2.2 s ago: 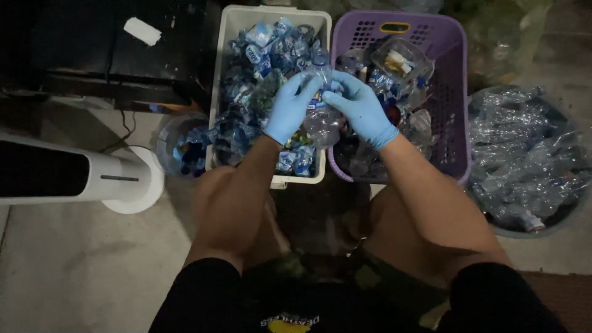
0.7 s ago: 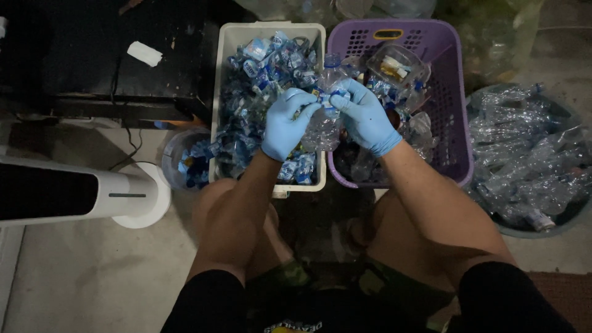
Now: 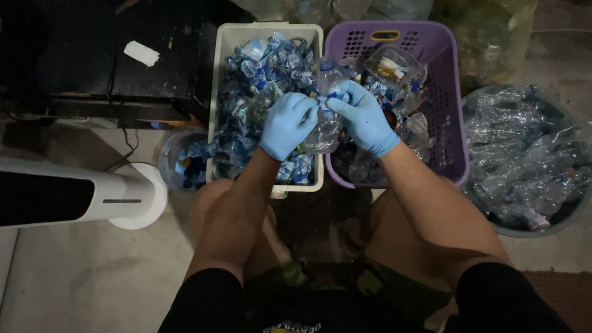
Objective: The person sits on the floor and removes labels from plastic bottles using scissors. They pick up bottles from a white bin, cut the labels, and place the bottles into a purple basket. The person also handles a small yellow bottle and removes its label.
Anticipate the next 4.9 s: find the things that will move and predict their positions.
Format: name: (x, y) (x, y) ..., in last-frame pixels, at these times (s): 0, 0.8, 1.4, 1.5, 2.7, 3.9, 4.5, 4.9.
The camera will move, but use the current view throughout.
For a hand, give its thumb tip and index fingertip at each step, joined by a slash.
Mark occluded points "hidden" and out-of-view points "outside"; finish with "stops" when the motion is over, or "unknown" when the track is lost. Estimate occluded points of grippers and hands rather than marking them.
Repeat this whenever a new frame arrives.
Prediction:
clear plastic bottle: (326, 111) (323, 110) (323, 104) (324, 101) (318, 95) (315, 94) (319, 101) (320, 102)
blue bottle label: (327, 99) (323, 98) (319, 91) (312, 91) (297, 95) (295, 98) stops
left hand: (316, 106)/(315, 104) (303, 95)/(301, 99) (302, 87)/(301, 82) (298, 87)/(297, 87) (303, 94)/(298, 96) (309, 95)/(303, 90) (305, 91)/(296, 91) (305, 92)/(296, 88)
right hand: (329, 100)/(332, 93) (330, 98)/(332, 91) (331, 91)/(332, 77) (337, 86)/(339, 72) (309, 120)/(323, 77) (305, 123)/(325, 73) (324, 114)/(316, 86) (320, 110)/(316, 85)

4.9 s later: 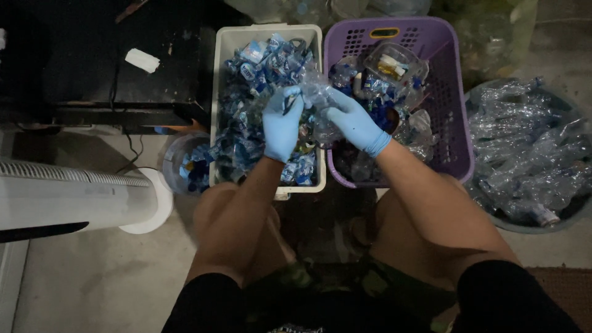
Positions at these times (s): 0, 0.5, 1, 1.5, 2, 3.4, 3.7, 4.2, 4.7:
clear plastic bottle: (319, 102) (324, 107) (333, 99) (314, 125) (306, 142) (302, 116) (313, 122) (306, 121) (384, 87)
blue bottle label: (292, 98) (289, 94) (266, 96) hidden hidden hidden hidden hidden hidden
left hand: (304, 92)/(295, 89) (302, 88)/(295, 79) (277, 112)/(262, 93) (321, 112)/(327, 85) (305, 118)/(308, 95) (306, 93)/(299, 86) (318, 86)/(314, 76) (305, 100)/(297, 108) (339, 103)/(333, 87)
right hand: (320, 110)/(315, 85) (334, 116)/(316, 97) (340, 110)/(329, 86) (315, 139)/(302, 130) (314, 155)/(299, 152) (296, 141)/(301, 124) (306, 151)/(301, 140) (315, 140)/(315, 140) (370, 120)/(382, 110)

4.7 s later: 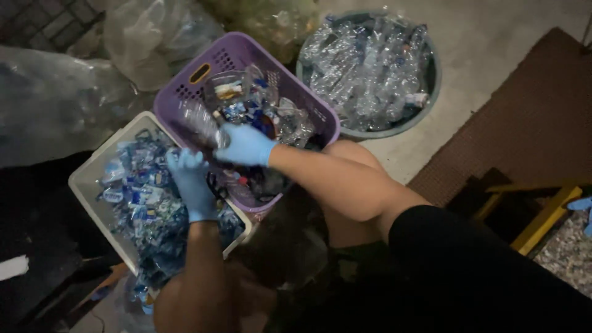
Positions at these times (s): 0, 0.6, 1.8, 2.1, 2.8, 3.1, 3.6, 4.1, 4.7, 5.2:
clear plastic bottle: (204, 125) (320, 43) (311, 39) hidden hidden hidden hidden hidden hidden hidden
clear Aqua water bottle: hidden hidden hidden (202, 125) (202, 125) (200, 124) (203, 120) (184, 134) (164, 186) (148, 183)
blue Aqua label: hidden hidden hidden hidden hidden hidden (208, 122) (193, 135) (167, 187) (137, 182)
left hand: (191, 159)/(178, 151) (282, 191)/(275, 176) (264, 175)/(266, 189) (263, 180)/(265, 192) (264, 183)/(262, 192) (263, 182)/(262, 195) (266, 178)/(265, 194) (254, 176)/(248, 172) (196, 194)/(142, 173) (140, 186)/(131, 184)
right hand: (218, 155)/(224, 138) (321, 42)/(331, 58) (292, 49)/(314, 39) (258, 100)/(265, 89) (229, 135)/(236, 128) (199, 118)/(214, 119) (212, 128)/(215, 123) (204, 129)/(205, 127) (176, 181)/(168, 173) (165, 218)/(145, 172)

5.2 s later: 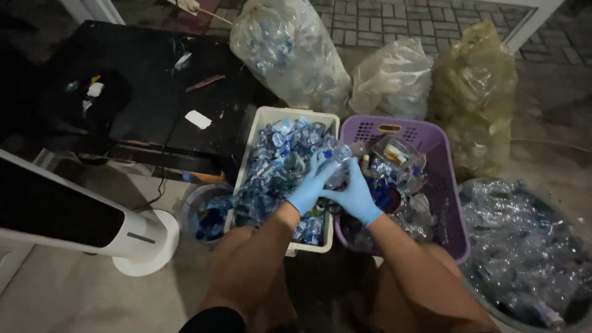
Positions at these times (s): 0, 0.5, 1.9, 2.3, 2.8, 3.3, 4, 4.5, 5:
clear Aqua water bottle: (335, 162) (334, 169) (324, 164) (316, 163) (295, 161) (300, 162) (326, 156) stops
blue Aqua label: (328, 154) (330, 164) (320, 151) (308, 150) (285, 147) (294, 147) (321, 142) stops
dark-handled scissors: hidden hidden hidden hidden (325, 201) (337, 202) (369, 170) (354, 190) (352, 188)
left hand: (333, 159)/(317, 151) (324, 142)/(336, 152) (313, 132)/(321, 132) (324, 148)/(312, 140) (299, 147)/(289, 137) (313, 143)/(288, 136) (324, 141)/(321, 135) stops
right hand: (318, 188)/(339, 154) (324, 192)/(336, 170) (319, 199)/(320, 184) (310, 204)/(325, 168) (334, 195)/(331, 188) (352, 203)/(356, 203) (366, 184)/(362, 172) (358, 195)/(349, 201) (350, 194)/(346, 198)

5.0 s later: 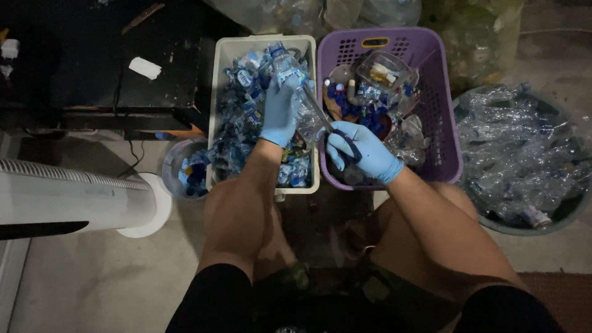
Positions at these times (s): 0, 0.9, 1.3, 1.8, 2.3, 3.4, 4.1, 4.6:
clear Aqua water bottle: (296, 93) (265, 97) (262, 101) (295, 112) (326, 104) (328, 106) (328, 110) (322, 109)
blue Aqua label: (289, 74) (249, 78) (249, 84) (292, 96) (323, 92) (324, 91) (320, 96) (317, 94)
dark-handled scissors: (329, 128) (313, 134) (309, 141) (314, 135) stops
left hand: (296, 78)/(288, 66) (260, 83)/(250, 75) (259, 88)/(244, 76) (295, 91)/(281, 73) (329, 110)/(309, 78) (324, 104)/(320, 96) (302, 96)/(300, 93) (316, 102)/(311, 98)
right hand: (328, 136)/(324, 141) (328, 132)/(326, 134) (324, 138)/(322, 139) (317, 99)/(315, 91) (327, 92)/(322, 86) (321, 92)/(324, 90) (333, 89)/(329, 82) (333, 92)/(332, 86)

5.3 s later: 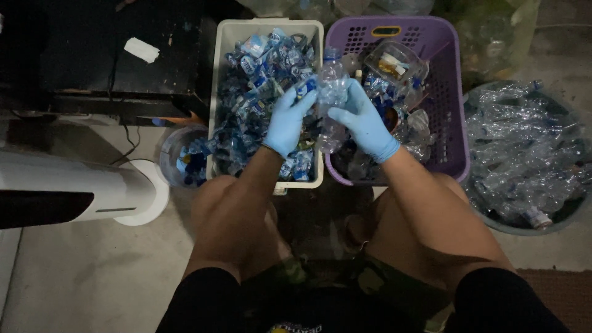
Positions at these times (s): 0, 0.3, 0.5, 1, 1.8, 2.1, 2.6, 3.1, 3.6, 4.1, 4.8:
clear Aqua water bottle: (332, 100) (325, 102) (318, 111) (333, 100) (312, 121) (312, 129) (304, 117) (305, 116) (313, 108) (308, 111) (303, 114)
blue Aqua label: (306, 88) (300, 95) (298, 101) (263, 90) hidden hidden hidden hidden hidden hidden hidden
left hand: (322, 91)/(316, 77) (321, 94)/(317, 87) (309, 98)/(307, 93) (277, 102)/(258, 77) (293, 92)/(317, 65) (308, 91)/(315, 83) (307, 94)/(302, 96) (305, 99)/(300, 101) (306, 72)/(293, 78) (295, 58)/(312, 56) (297, 95)/(295, 94)
right hand: (326, 109)/(334, 87) (330, 98)/(327, 81) (310, 111)/(317, 86) (329, 109)/(335, 92) (326, 124)/(296, 133) (312, 160)/(304, 143) (297, 146)/(297, 131) (315, 137)/(315, 131) (325, 131)/(320, 120) (307, 141)/(301, 133) (312, 142)/(315, 130)

